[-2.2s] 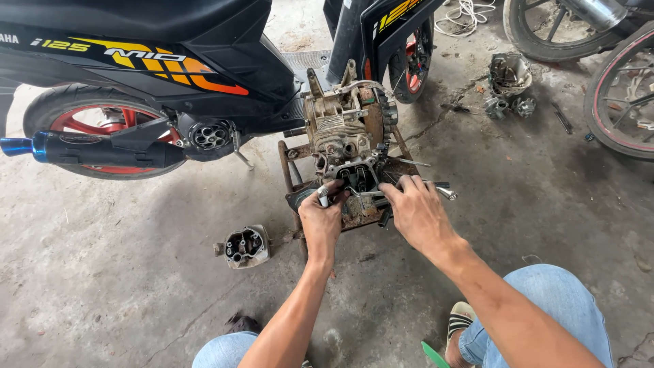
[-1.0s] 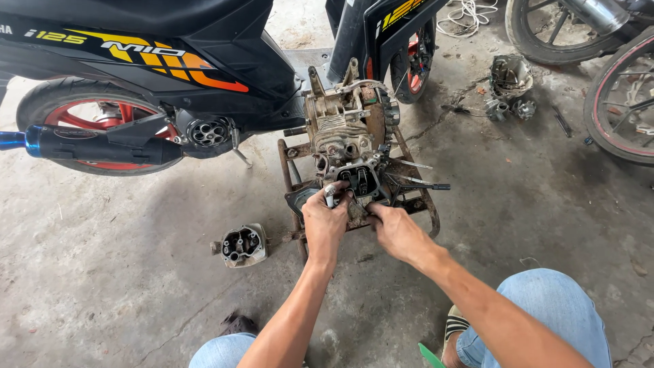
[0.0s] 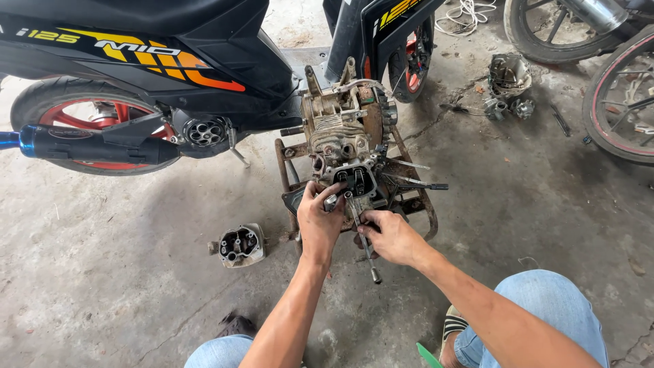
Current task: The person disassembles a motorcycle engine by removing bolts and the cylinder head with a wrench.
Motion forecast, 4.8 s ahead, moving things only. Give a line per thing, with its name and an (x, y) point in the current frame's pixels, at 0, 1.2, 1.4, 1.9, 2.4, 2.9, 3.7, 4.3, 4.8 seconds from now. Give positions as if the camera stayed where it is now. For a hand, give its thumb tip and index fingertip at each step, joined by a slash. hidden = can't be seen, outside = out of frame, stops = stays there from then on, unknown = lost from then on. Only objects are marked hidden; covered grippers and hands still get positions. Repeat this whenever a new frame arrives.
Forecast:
silver L-shaped socket wrench: (365, 242) (382, 220) (385, 215) (356, 243) (348, 238) (381, 219) (379, 217) (361, 236) (364, 231)
silver L-shaped socket wrench: (328, 204) (312, 212) (312, 211) (314, 209) (313, 210) (310, 209) (320, 207) stops
right hand: (361, 229)/(359, 233) (380, 217)/(374, 217) (383, 213)/(376, 210) (355, 229)/(352, 233) (351, 227)/(350, 230) (379, 213)/(378, 213) (378, 213)/(375, 225) (359, 226)/(359, 234) (362, 222)/(360, 231)

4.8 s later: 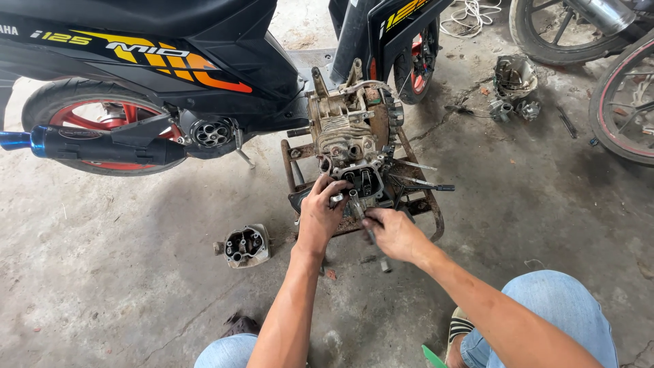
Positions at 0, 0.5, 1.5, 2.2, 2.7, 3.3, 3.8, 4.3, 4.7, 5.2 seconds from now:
silver L-shaped socket wrench: (369, 231) (398, 198) (423, 177) hidden hidden hidden hidden hidden hidden hidden
silver L-shaped socket wrench: (325, 204) (321, 207) (326, 204) (291, 222) (285, 225) (348, 219) (357, 204) stops
left hand: (349, 198)/(352, 187) (352, 196)/(352, 190) (361, 197)/(354, 184) (268, 177)/(285, 180) (255, 197)/(271, 195) (328, 222)/(324, 226) (335, 212)/(328, 208) (348, 202)/(350, 171) (353, 197)/(354, 175) (351, 194)/(354, 178)
right hand: (367, 222)/(365, 231) (397, 192)/(395, 197) (419, 164)/(413, 174) (383, 198)/(389, 195) (370, 202)/(374, 201) (387, 202)/(388, 201) (376, 200)/(381, 196) (374, 198)/(371, 176) (374, 196)/(369, 171) (373, 197)/(370, 178)

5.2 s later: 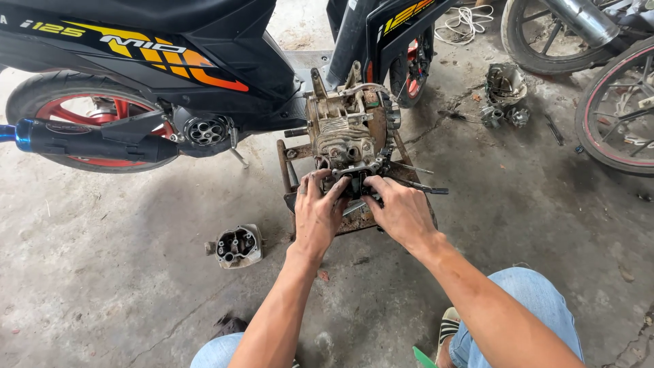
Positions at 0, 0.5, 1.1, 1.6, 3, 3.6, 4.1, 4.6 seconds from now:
left hand: (345, 196)/(348, 180) (345, 201)/(346, 179) (325, 217)/(349, 176) (338, 212)/(349, 178) (355, 207)/(363, 179) (362, 203)/(363, 180) (360, 201)/(361, 176) (359, 200)/(359, 176)
right hand: (367, 199)/(365, 180) (366, 203)/(365, 177) (347, 202)/(361, 195) (370, 210)/(382, 205) (370, 208)/(373, 204) (407, 141)/(409, 139) (388, 134)/(393, 107) (386, 105)/(391, 114)

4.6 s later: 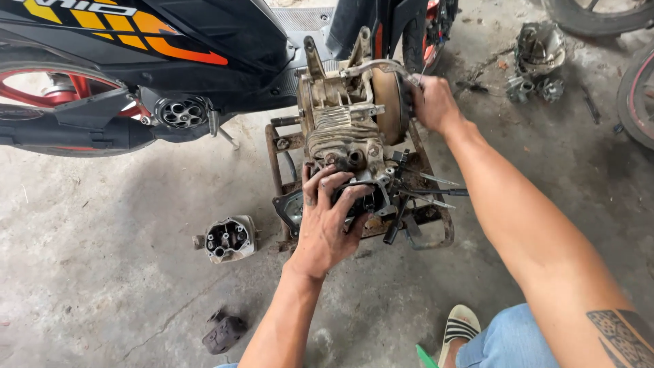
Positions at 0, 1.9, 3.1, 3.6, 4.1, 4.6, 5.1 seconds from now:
right hand: (405, 82)/(409, 93) (410, 72)/(403, 83) (404, 77)/(400, 84) (405, 80)/(398, 82) (404, 77)/(402, 91) (411, 80)/(406, 95) (413, 78)/(407, 94)

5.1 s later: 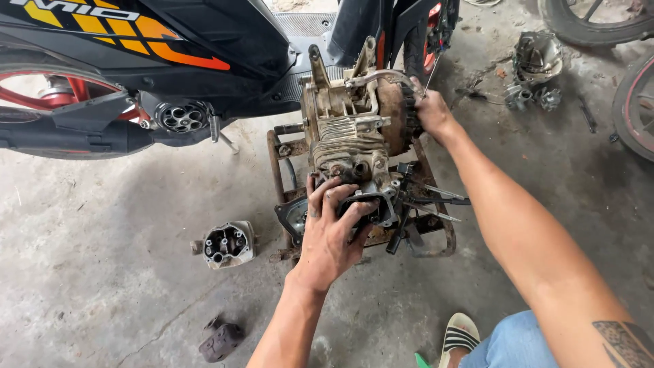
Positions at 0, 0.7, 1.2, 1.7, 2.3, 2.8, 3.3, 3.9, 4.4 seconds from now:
rusty finned engine flywheel: (401, 113) (408, 138) stops
left hand: (372, 223)/(376, 203) (363, 228)/(376, 202) (353, 239)/(375, 207) (348, 241)/(374, 209) (339, 243)/(373, 205) (341, 244)/(372, 205) (354, 230)/(372, 204) stops
right hand: (416, 89)/(409, 105) (376, 232)/(390, 222) (371, 233)/(379, 223) (369, 230)/(382, 224) (366, 232)/(380, 221) (368, 232)/(375, 221) (369, 231)/(370, 218) (369, 229)/(375, 221) (369, 229)/(377, 219)

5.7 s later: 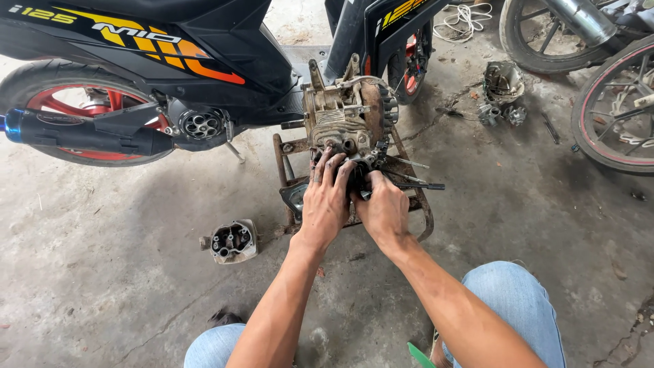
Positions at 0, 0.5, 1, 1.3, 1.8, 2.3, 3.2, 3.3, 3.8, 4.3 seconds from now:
left hand: (346, 196)/(354, 164) (342, 198)/(357, 166) (344, 195)/(358, 167) (344, 195)/(359, 166) (345, 193)/(358, 166) (340, 197)/(359, 164) (348, 191)/(339, 190) (348, 190)/(339, 187) (343, 190)/(345, 182) (339, 191)/(349, 184)

